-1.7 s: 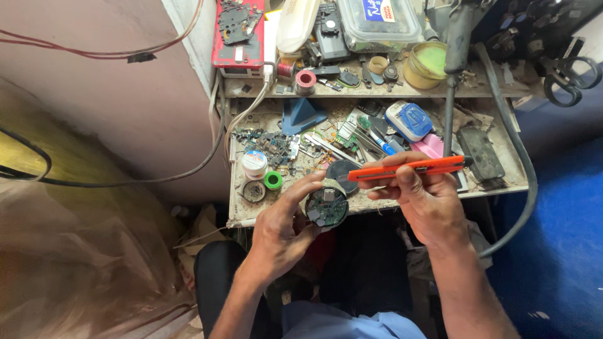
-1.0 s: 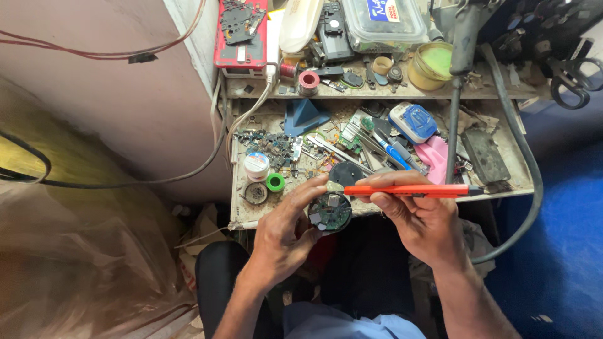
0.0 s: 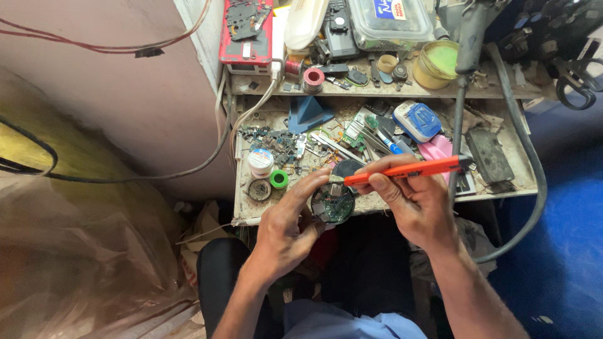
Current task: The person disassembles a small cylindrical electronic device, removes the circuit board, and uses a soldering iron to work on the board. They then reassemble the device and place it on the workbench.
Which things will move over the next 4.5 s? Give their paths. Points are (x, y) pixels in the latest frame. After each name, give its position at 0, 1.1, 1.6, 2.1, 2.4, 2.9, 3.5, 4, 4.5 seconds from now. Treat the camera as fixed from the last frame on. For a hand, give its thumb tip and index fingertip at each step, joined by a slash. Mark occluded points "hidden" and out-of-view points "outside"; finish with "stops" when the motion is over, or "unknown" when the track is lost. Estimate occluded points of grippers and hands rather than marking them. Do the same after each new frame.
orange utility knife: (407, 170) (401, 146) (400, 141) (399, 140) (399, 137) (407, 150) (409, 170) (406, 161) (401, 158)
round device housing with black interior: (333, 202) (333, 191) (333, 189) (333, 190) (334, 191) (334, 199) (331, 205) stops
round green circuit board: (333, 203) (333, 191) (333, 189) (333, 190) (334, 191) (335, 201) (331, 207) stops
left hand: (318, 225)/(326, 174) (325, 217)/(325, 162) (328, 216)/(325, 161) (329, 216)/(325, 162) (329, 215)/(325, 162) (319, 224)/(327, 176) (314, 227)/(325, 185) stops
right hand: (377, 182)/(370, 170) (374, 152)/(364, 152) (374, 147)/(363, 148) (376, 147)/(366, 145) (378, 142)/(367, 141) (378, 160)/(366, 160) (381, 179)/(370, 172) (384, 169)/(371, 170) (385, 163)/(370, 166)

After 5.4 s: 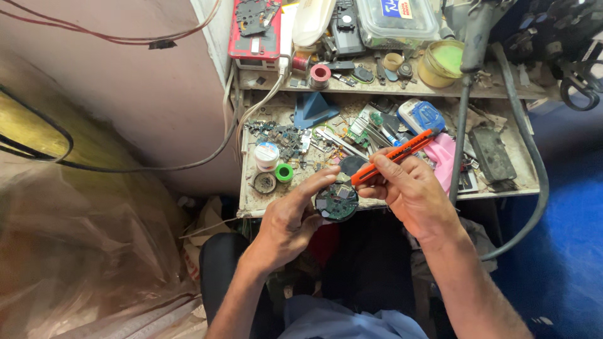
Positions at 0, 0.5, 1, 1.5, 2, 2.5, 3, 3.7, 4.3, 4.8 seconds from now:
orange utility knife: (394, 156) (390, 157) (389, 154) (412, 141) (368, 160) (358, 167) (358, 163) (354, 162) (374, 160) (368, 158)
round device housing with black interior: (336, 201) (334, 198) (333, 197) (331, 190) (330, 187) (330, 187) (329, 186) stops
round green circuit board: (336, 202) (334, 199) (333, 198) (331, 191) (330, 187) (331, 187) (331, 183) (331, 181) (330, 178) (328, 177)
left hand: (316, 223)/(331, 174) (318, 221)/(333, 171) (322, 220)/(331, 168) (324, 219)/(326, 165) (326, 216)/(326, 163) (326, 215)/(324, 162) (328, 212)/(322, 159) (331, 210)/(321, 157) (312, 180)/(318, 160) (308, 175)/(314, 157)
right hand: (384, 156)/(367, 163) (385, 159)/(369, 160) (381, 160)/(369, 157) (400, 145)/(387, 144) (344, 185)/(351, 179) (337, 190)/(343, 165) (341, 182)/(344, 161) (339, 179)/(343, 161) (347, 178)/(351, 165) (345, 173)/(350, 165)

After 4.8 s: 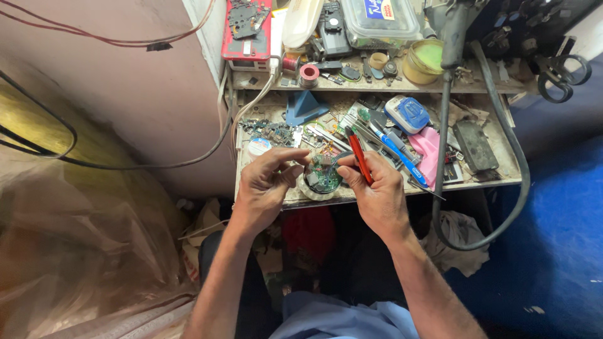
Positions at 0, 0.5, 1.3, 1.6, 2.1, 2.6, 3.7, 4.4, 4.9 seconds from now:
orange utility knife: (360, 155) (360, 156) (341, 179) (339, 179) (336, 181) (342, 180) (343, 177) (348, 177) (348, 176)
left hand: (302, 173)/(308, 155) (303, 176)/(314, 148) (304, 196)/(318, 155) (306, 194)/(307, 155) (304, 197)/(315, 153) (308, 195)/(316, 154) (312, 196)/(314, 158) (314, 194)/(317, 157) (313, 188)/(310, 153)
right hand: (339, 170)/(343, 162) (341, 171)/(343, 162) (323, 206)/(339, 164) (313, 202)/(334, 162) (309, 202)/(326, 164) (312, 204)/(322, 167) (315, 204)/(324, 164) stops

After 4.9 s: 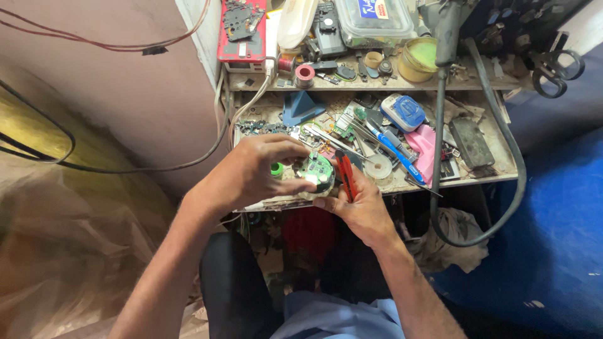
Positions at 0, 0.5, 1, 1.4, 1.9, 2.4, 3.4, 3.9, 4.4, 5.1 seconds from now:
orange utility knife: (347, 175) (344, 177) (344, 178) (343, 181) (345, 192) (350, 199) (347, 196) (347, 195) (352, 191) (352, 189)
round device housing with black interior: (315, 176) (313, 176) (313, 177) (312, 178) (314, 185) (318, 190) (317, 187) (318, 186) (323, 181) (323, 179)
round green circuit board: (314, 169) (307, 155) (304, 162) (286, 181) (285, 193) (283, 202) (275, 180) (284, 198) stops
left hand: (312, 187)/(308, 153) (306, 159)/(304, 139) (296, 171)/(290, 130) (283, 190)/(275, 150) (273, 211)/(274, 166) (263, 218)/(274, 172) (244, 181)/(279, 178) (269, 211)/(265, 153) (275, 217)/(266, 144) (276, 215)/(273, 156)
right hand: (317, 202)/(324, 165) (314, 203)/(321, 164) (315, 202)/(321, 162) (312, 204)/(323, 166) (308, 212)/(331, 171) (311, 216)/(336, 176) (309, 212)/(331, 171) (310, 210)/(331, 169) (314, 207)/(337, 167) (316, 207)/(336, 166)

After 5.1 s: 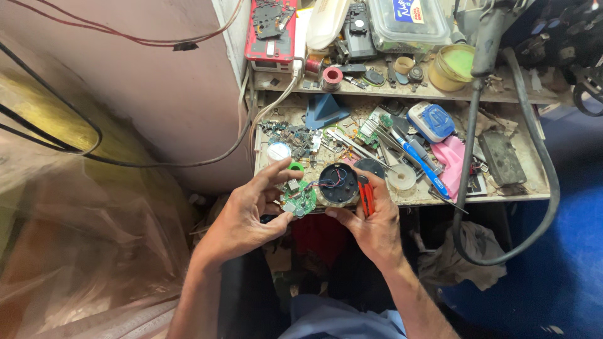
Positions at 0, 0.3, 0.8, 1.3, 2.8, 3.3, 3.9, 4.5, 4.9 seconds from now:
orange utility knife: (367, 196) (363, 188) (354, 215) (352, 219) (364, 210) (370, 216) (378, 216) (384, 205) (388, 200)
thin solder wire: hidden hidden hidden (322, 201) (319, 209) (325, 207) (331, 206) (341, 192) (341, 188)
left hand: (288, 217)/(290, 157) (290, 217)/(293, 160) (294, 219)/(289, 155) (291, 219)/(288, 155) (282, 201)/(281, 148) (290, 213)/(284, 150) (294, 216)/(285, 151) stops
right hand: (329, 211)/(352, 171) (329, 208)/(351, 168) (324, 211)/(336, 191) (330, 208)/(332, 197) (332, 216)/(330, 211) (337, 216)/(340, 206) (343, 213)/(347, 204) (344, 202)/(349, 189) (348, 197)/(352, 189)

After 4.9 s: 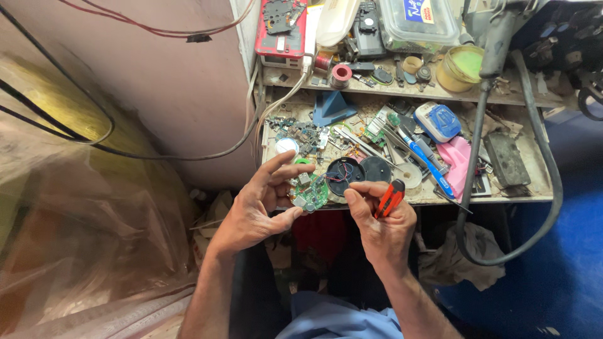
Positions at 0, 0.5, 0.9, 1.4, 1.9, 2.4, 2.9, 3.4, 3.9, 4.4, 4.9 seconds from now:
orange utility knife: (390, 200) (403, 195) (424, 182) (433, 194) (436, 183) (426, 188) (424, 190) (417, 193) (417, 186) (415, 185) (411, 191)
round green circuit board: (309, 192) (308, 192) (306, 204) (301, 199) (300, 200) (298, 199) (304, 200) (308, 199) stops
thin solder wire: (343, 186) (366, 188) (370, 188) (375, 188) (380, 188) (371, 192) (371, 192) (371, 188) (369, 184) stops
left hand: (299, 213)/(293, 150) (297, 211)/(291, 150) (290, 218)/(296, 157) (286, 211)/(287, 152) (284, 210)/(287, 152) (281, 211)/(287, 155) (291, 218)/(286, 153) (301, 223)/(292, 153) stops
right hand: (350, 195)/(354, 187) (377, 191)/(373, 193) (400, 182)/(394, 185) (396, 200)/(393, 205) (399, 193)/(395, 194) (392, 201)/(390, 198) (390, 199)/(389, 198) (388, 197)/(385, 200) (389, 193)/(382, 202) (388, 191)/(379, 202) (379, 197)/(375, 200)

